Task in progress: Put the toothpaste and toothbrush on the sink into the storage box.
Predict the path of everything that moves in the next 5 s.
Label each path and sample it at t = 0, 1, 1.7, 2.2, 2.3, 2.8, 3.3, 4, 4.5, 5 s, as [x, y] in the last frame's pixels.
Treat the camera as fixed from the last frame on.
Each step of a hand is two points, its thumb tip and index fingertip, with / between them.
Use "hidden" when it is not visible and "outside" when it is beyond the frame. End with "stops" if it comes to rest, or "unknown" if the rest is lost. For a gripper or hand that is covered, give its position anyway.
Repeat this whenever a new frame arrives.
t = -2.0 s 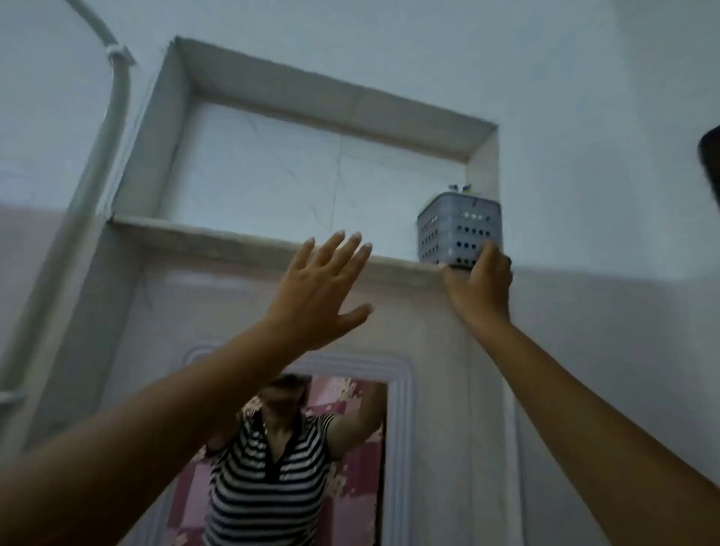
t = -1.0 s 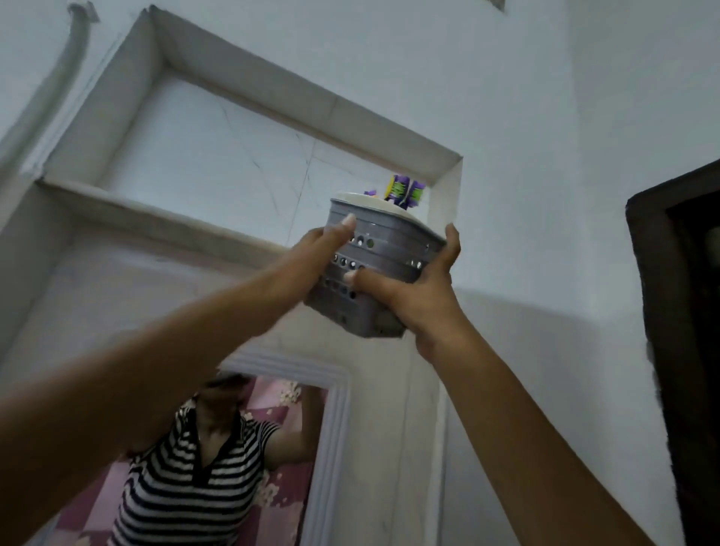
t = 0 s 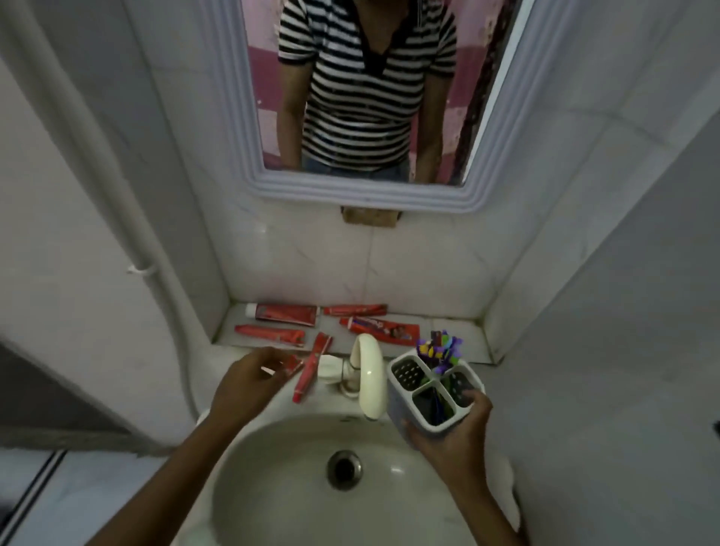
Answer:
red toothpaste tube with white cap: [282, 313] [304, 307] [416, 321] [400, 377] [403, 380] stops
large red Closeup toothpaste tube: [381, 330] [381, 330] [381, 330] [381, 330] [381, 330] [389, 335] [408, 284] [446, 375] stops
small red toothpaste tube: [356, 310] [356, 310] [356, 310] [356, 310] [356, 310] [356, 310] [356, 310] [356, 310] [374, 323] [473, 281]
left hand: [292, 368]/[294, 364] [289, 320]/[299, 297] [426, 348]/[428, 322] [409, 350]/[410, 349] [399, 345]/[399, 340] [390, 340]/[387, 321] [429, 269]/[417, 267] [412, 294]/[418, 289] [370, 329]/[364, 319] [465, 293]/[460, 277]
right hand: [399, 434]/[451, 386] [397, 427]/[460, 365] [398, 421]/[455, 366] [396, 420]/[456, 370] [398, 421]/[458, 369] [400, 423]/[463, 363] [403, 422]/[462, 362] [403, 421]/[462, 357] stops

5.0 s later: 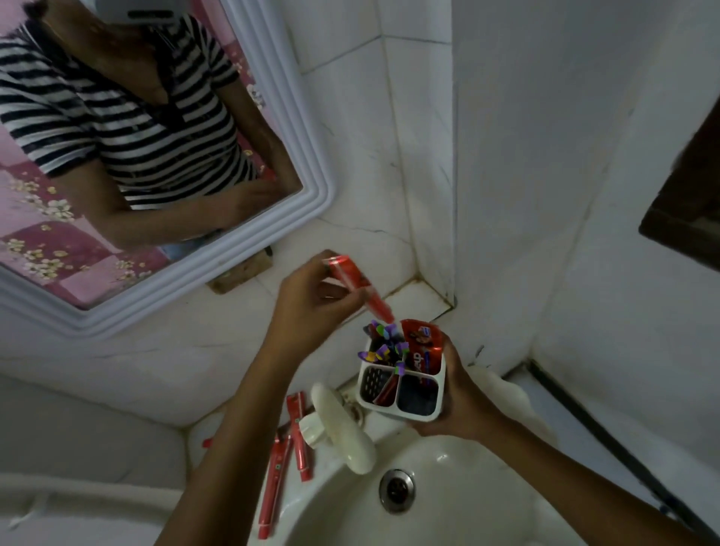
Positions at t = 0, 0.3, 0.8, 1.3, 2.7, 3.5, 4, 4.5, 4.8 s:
small red toothpaste tube: [360, 287] [422, 346] [418, 404] [412, 407] [406, 419] [410, 417] [411, 415] [407, 421] hidden
small red toothpaste tube: [209, 442] [209, 442] [209, 442] [209, 442] [209, 442] [209, 442] [209, 442] [241, 413] [326, 391]
small red toothpaste tube: [299, 436] [299, 436] [299, 436] [283, 460] [415, 391] [421, 382] [420, 381] [419, 385] hidden
slim red toothpaste tube: [273, 484] [273, 484] [273, 484] [273, 484] [278, 468] [342, 357] [381, 386] stops
left hand: [369, 292]/[355, 280] [427, 335]/[419, 320] [284, 385]/[283, 376] [306, 397]/[291, 405] [291, 475]/[271, 462] [356, 353]/[337, 335] [251, 409]/[260, 382] [264, 386]/[261, 389] [369, 346]/[351, 332]
right hand: [406, 427]/[419, 330] [401, 425]/[415, 329] [410, 426]/[407, 341] [417, 422]/[415, 339] [414, 425]/[417, 338] [408, 434]/[412, 334] [412, 429]/[417, 339] [406, 438]/[415, 337] [398, 434]/[405, 341]

